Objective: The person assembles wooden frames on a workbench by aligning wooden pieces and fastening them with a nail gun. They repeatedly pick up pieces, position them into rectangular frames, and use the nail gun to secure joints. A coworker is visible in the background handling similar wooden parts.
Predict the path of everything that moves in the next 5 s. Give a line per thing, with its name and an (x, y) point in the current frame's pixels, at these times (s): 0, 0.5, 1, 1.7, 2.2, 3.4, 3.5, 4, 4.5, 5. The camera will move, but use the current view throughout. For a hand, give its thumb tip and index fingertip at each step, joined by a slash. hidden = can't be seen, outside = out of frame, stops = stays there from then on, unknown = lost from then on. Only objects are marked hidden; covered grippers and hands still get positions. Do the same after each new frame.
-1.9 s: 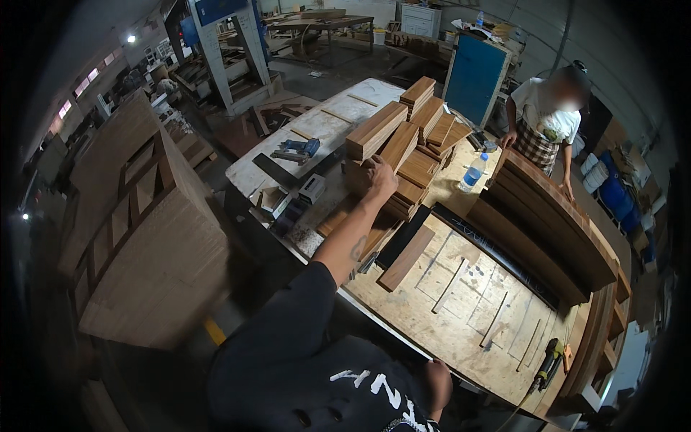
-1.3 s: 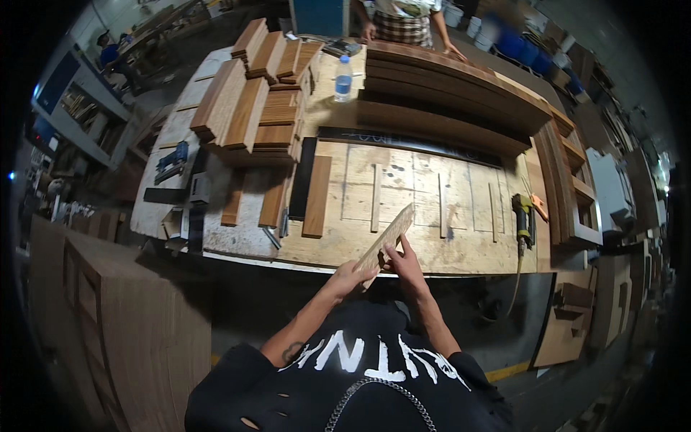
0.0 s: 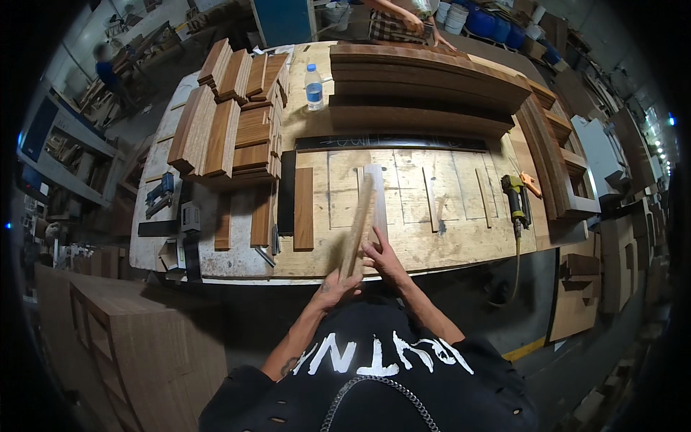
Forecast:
short wooden slat: (360, 229) (446, 202) (442, 207) stops
short wooden slat: (355, 228) (359, 223) (419, 218) (492, 198) (494, 204) stops
long curved dark wooden rail: hidden hidden hidden hidden hidden (417, 121) (417, 122) (411, 130) (403, 151) (389, 159)
left hand: (358, 273)/(360, 270) (356, 269)/(359, 270) (413, 270)/(406, 259) (402, 258)/(385, 248) (384, 256)/(365, 249) (350, 274)/(336, 272) (352, 272)/(338, 269) (348, 276)/(336, 276) (351, 270)/(339, 272) (355, 276)/(345, 278)
right hand: (365, 244)/(376, 225) (441, 218)/(449, 205) (407, 240)/(419, 215) (489, 218)/(489, 212) (490, 128)/(505, 119) (478, 130)/(480, 129) (478, 131)/(479, 128) (473, 151)/(463, 131) (460, 167)/(450, 152) (442, 169)/(436, 155)

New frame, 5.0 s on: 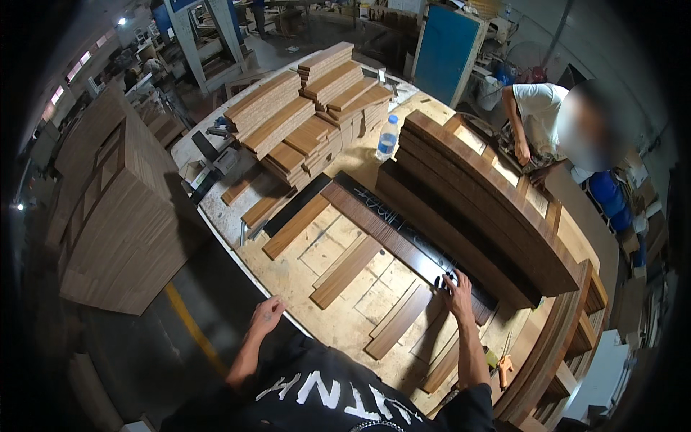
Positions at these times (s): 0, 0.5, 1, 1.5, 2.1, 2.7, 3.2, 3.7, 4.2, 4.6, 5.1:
short wooden slat: (445, 362) (445, 362) (445, 362) (445, 362) (445, 362) (445, 362) (453, 358) (460, 348) (455, 353) stops
long curved dark wooden rail: (402, 246) (406, 248) (403, 252) (402, 253) (399, 258) (395, 261) (403, 263) stops
left hand: (284, 306)/(280, 300) (313, 272)/(309, 267) (362, 208)/(346, 211) (374, 230)/(369, 209) (388, 223)/(387, 208) (384, 220)/(381, 206) (381, 217)/(381, 202) (381, 217)/(380, 202) (384, 219)/(383, 203) (386, 222)/(383, 205) (389, 223)/(390, 209)
right hand: (439, 292)/(444, 277) (435, 286)/(443, 274) (480, 323)/(495, 324) (468, 315)/(495, 311) (478, 308)/(499, 312) (484, 315)/(499, 313) (449, 357)/(462, 357) (444, 339)/(463, 337) (398, 317)/(414, 307) (345, 280)/(371, 275) (343, 272)/(362, 264)

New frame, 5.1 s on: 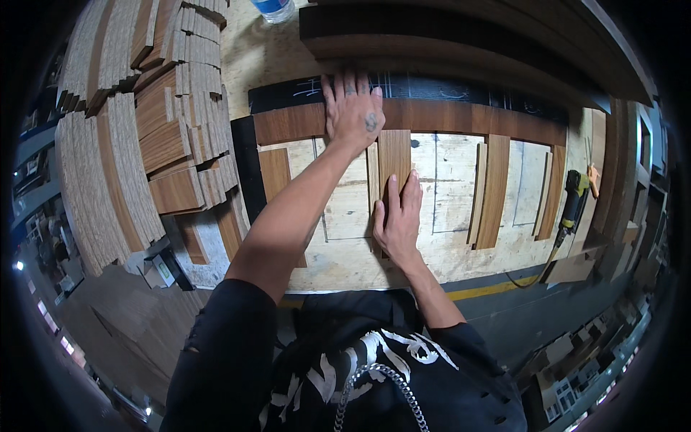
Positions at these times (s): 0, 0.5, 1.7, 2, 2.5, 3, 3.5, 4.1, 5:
short wooden slat: (551, 193) (551, 193) (551, 193) (550, 194) (539, 183) (537, 189) (547, 181) (548, 178) (547, 188)
short wooden slat: (276, 186) (276, 186) (272, 194) (265, 193) (286, 205) stops
yellow-green nail gun: (574, 199) (574, 199) (574, 199) (574, 199) (574, 199) (569, 194) (595, 179) (583, 158) (583, 158)
left hand: (378, 90)/(358, 68) (330, 223)/(315, 195) (285, 170)/(250, 168) (272, 175)/(245, 170) (447, 153)/(423, 132) (549, 158)/(532, 140) (552, 160)/(533, 143) (544, 167)/(532, 145) (546, 169)/(533, 143)
right hand: (381, 203)/(394, 175) (384, 196)/(396, 171) (442, 216)/(448, 188) (540, 226)/(545, 214) (539, 206)/(549, 187) (556, 208)/(574, 185) (592, 192)/(588, 184) (561, 165)/(556, 145) (558, 166)/(548, 146)

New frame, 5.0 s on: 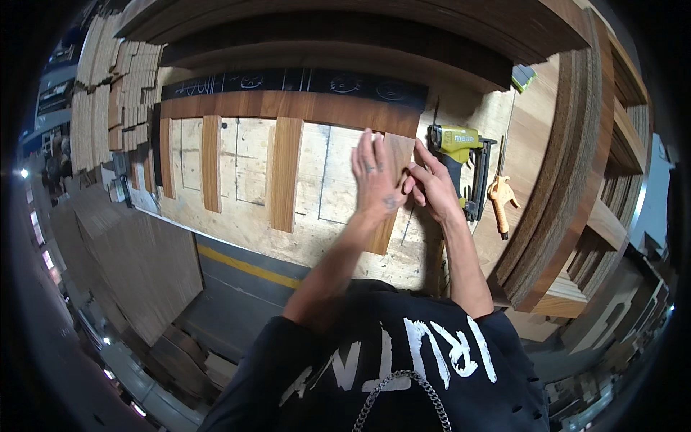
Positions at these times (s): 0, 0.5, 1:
left hand: (403, 171)/(371, 134) (354, 129)/(326, 100) (402, 188)/(374, 157)

